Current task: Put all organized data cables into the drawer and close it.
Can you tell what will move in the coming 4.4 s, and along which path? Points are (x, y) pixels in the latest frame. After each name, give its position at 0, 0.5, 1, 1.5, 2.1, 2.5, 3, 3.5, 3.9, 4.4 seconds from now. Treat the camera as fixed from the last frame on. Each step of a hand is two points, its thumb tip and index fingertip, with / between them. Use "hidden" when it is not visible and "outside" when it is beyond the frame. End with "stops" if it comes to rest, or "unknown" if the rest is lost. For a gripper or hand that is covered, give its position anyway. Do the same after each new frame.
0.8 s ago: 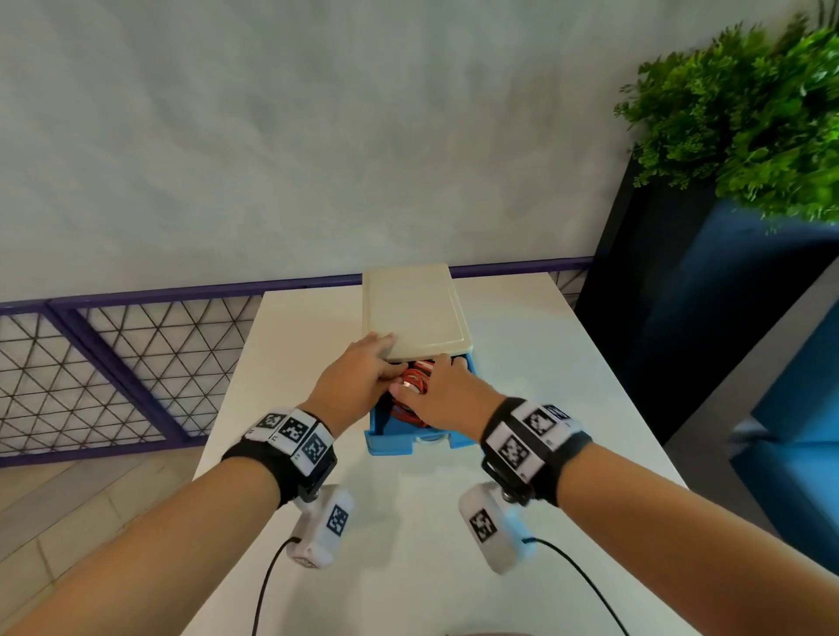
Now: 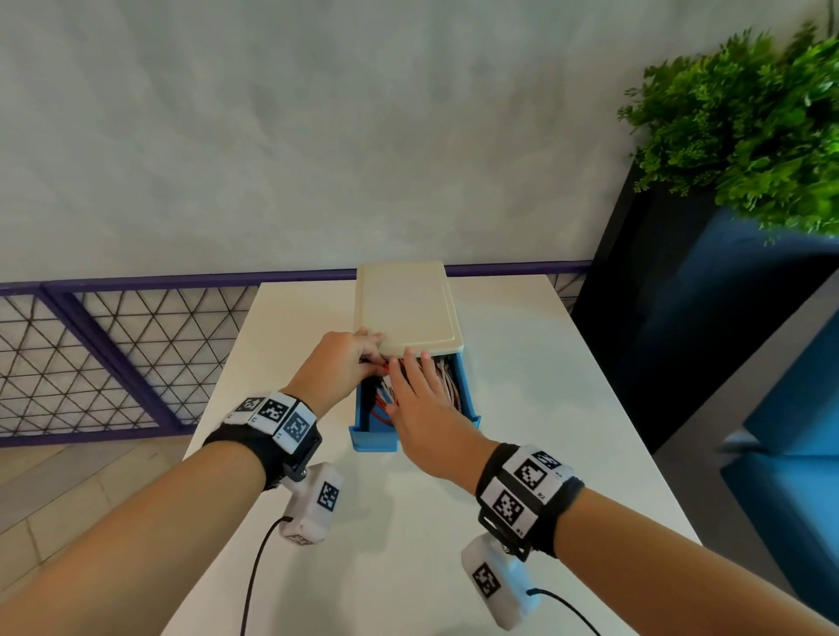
blue plastic drawer: (391, 435) (391, 435) (391, 435) (391, 435) (413, 436) (420, 433) (412, 419) (409, 390) stops
bunch of coiled red, white and black data cables: (409, 389) (402, 385) (403, 385) (395, 391) (393, 387) (404, 389) (404, 373) stops
left hand: (382, 374)/(385, 374) (370, 373)/(372, 377) (379, 373)/(387, 337) (391, 450)/(388, 343) (392, 445)/(388, 341) (395, 442)/(391, 341) (391, 417)/(388, 343) (388, 390)/(395, 351) (386, 380)/(403, 361) (366, 386)/(382, 338)
right hand: (394, 398)/(397, 358) (381, 412)/(372, 370) (408, 417)/(383, 387) (407, 405)/(386, 379) (403, 406)/(375, 385) (408, 368)/(399, 337) (405, 410)/(411, 341) (413, 386)/(409, 341) (413, 383)/(409, 341) (423, 380)/(411, 343)

